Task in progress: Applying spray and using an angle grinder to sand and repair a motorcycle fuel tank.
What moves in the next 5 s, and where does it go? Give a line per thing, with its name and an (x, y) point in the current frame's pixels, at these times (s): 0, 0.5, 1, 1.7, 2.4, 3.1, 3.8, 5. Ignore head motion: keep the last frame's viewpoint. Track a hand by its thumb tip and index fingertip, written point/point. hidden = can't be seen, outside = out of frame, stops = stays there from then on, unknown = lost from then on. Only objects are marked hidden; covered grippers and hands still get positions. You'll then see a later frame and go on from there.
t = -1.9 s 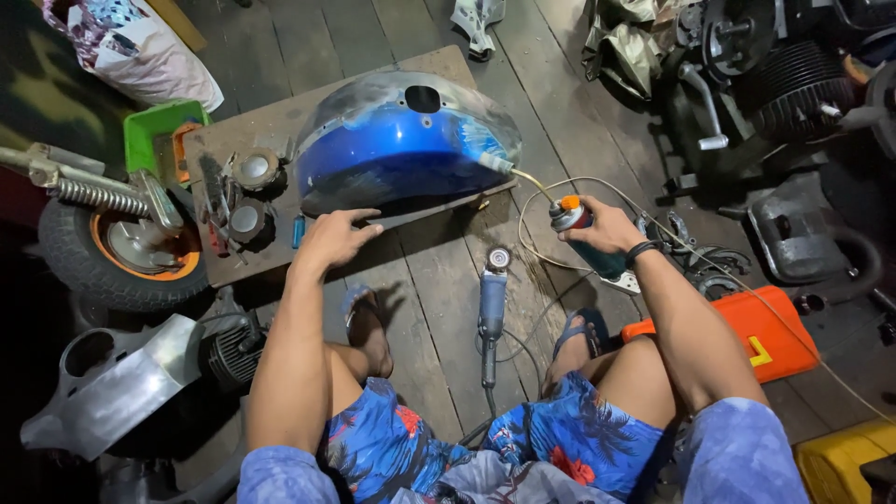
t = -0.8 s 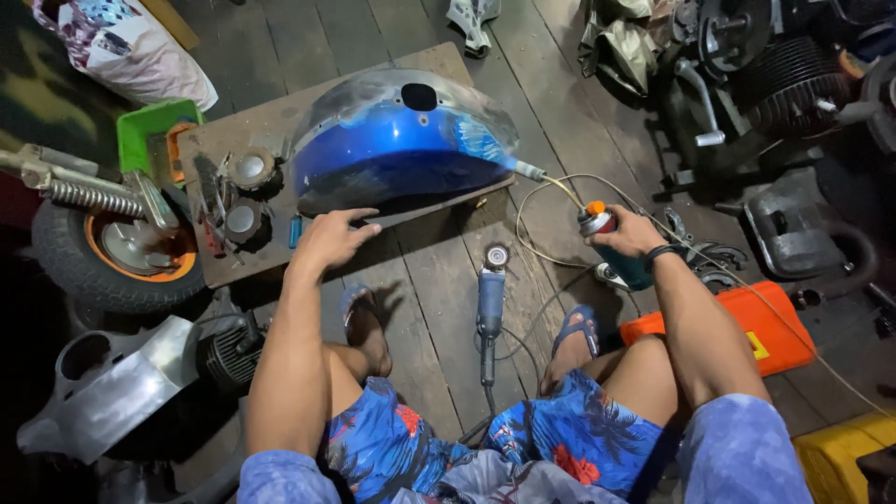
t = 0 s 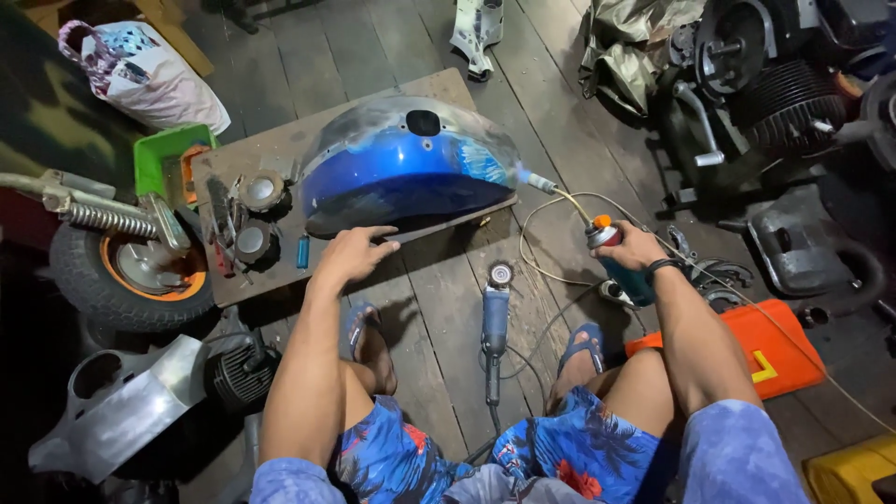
gas canister blowtorch with orange knob: (615, 251) (614, 249) (615, 251) (606, 253) (584, 246) (591, 246) (600, 240) (592, 236)
right hand: (594, 252)/(611, 226) (595, 250)/(612, 224) (595, 252)/(612, 225) (584, 256)/(601, 226) (564, 250)/(578, 216) (570, 247)/(586, 215) (579, 241)/(598, 212) (569, 239)/(586, 207)

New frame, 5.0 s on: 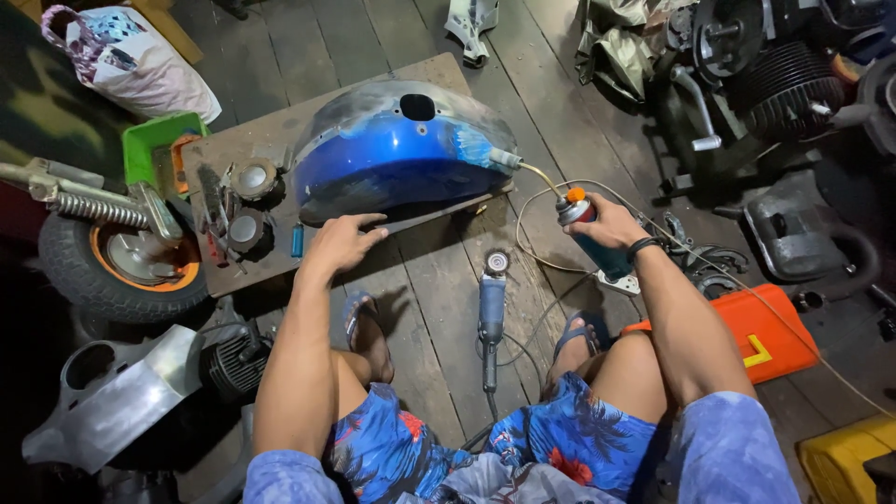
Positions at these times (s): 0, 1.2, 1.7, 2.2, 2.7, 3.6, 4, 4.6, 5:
gas canister blowtorch with orange knob: (588, 225) (609, 234) (610, 232) (609, 232) (605, 235) (583, 218) (582, 219) (584, 219) (588, 223)
right hand: (566, 229)/(582, 197) (586, 234)/(605, 208) (591, 232)/(608, 207) (591, 233)/(607, 208) (586, 236)/(602, 208) (560, 223)/(576, 189) (559, 221)/(577, 188) (563, 222)/(579, 189) (568, 227)/(583, 194)

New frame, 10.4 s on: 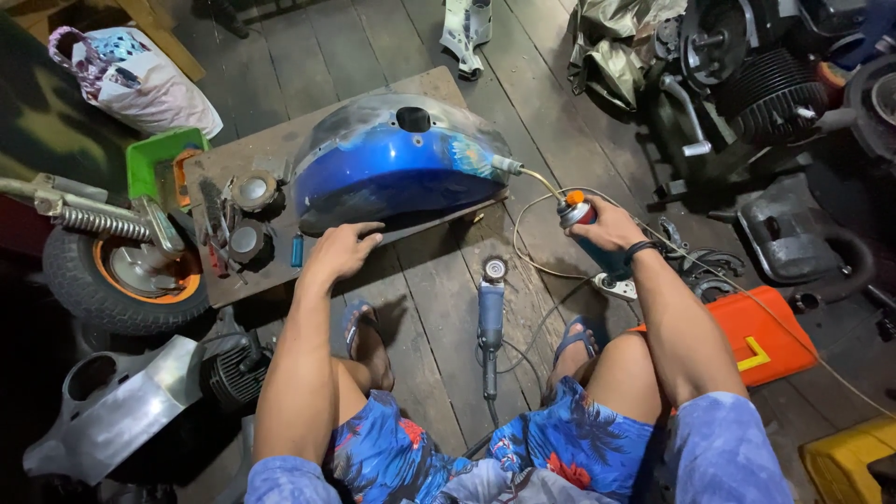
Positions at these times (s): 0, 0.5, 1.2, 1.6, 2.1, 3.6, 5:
gas canister blowtorch with orange knob: (588, 228) (590, 228) (593, 231) (593, 234) (589, 234) (607, 245) (582, 230)
right hand: (569, 231)/(583, 200) (567, 229)/(583, 197) (573, 234)/(587, 203) (576, 236)/(589, 206) (571, 237)/(582, 206) (590, 246)/(602, 219) (561, 236)/(574, 201)

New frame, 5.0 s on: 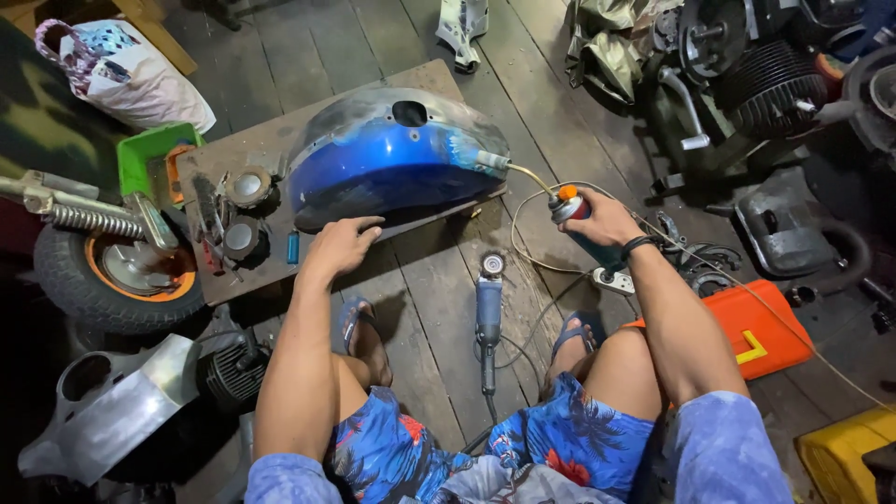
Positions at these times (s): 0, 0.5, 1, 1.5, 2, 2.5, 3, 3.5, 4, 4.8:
gas canister blowtorch with orange knob: (581, 223) (573, 219) (572, 221) (571, 219) (572, 224) (575, 222) (576, 220) (572, 217) (576, 213) (600, 227)
left hand: (374, 229)/(375, 220) (372, 230)/(372, 220) (367, 232)/(368, 222) (366, 222)/(369, 210) (355, 209)/(362, 201) stops
right hand: (560, 228)/(573, 193) (549, 228)/(563, 187) (553, 230)/(564, 190) (552, 227)/(563, 188) (554, 231)/(564, 191) (554, 231)/(566, 190) (554, 226)/(569, 188) (550, 223)/(565, 183) (550, 217)/(570, 180) (584, 230)/(597, 196)

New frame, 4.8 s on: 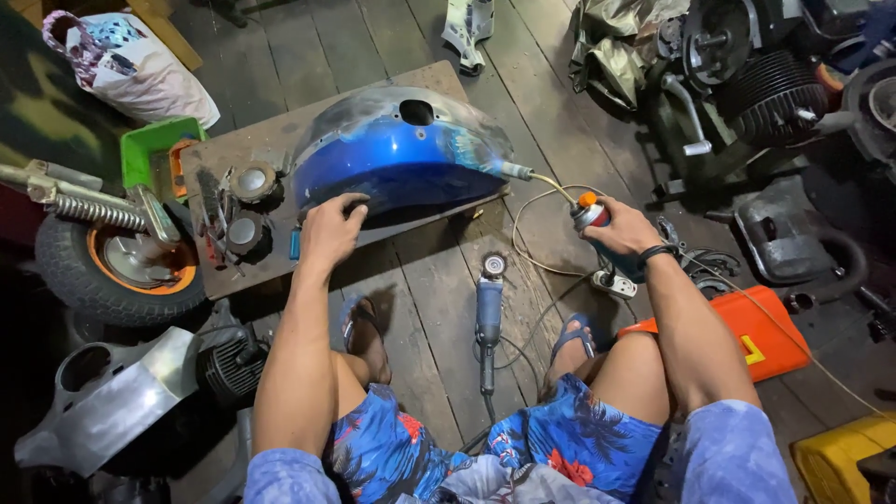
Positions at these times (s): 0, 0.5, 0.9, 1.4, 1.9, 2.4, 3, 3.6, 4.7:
gas canister blowtorch with orange knob: (601, 231) (612, 238) (615, 236) (607, 233) (607, 232) (606, 237) (602, 237) (590, 233) (581, 232)
right hand: (585, 234)/(598, 201) (590, 240)/(608, 214) (595, 236)/(613, 211) (587, 232)/(605, 207) (587, 230)/(605, 206) (586, 236)/(603, 213) (585, 238)/(597, 209) (574, 237)/(584, 204) (562, 237)/(574, 200)

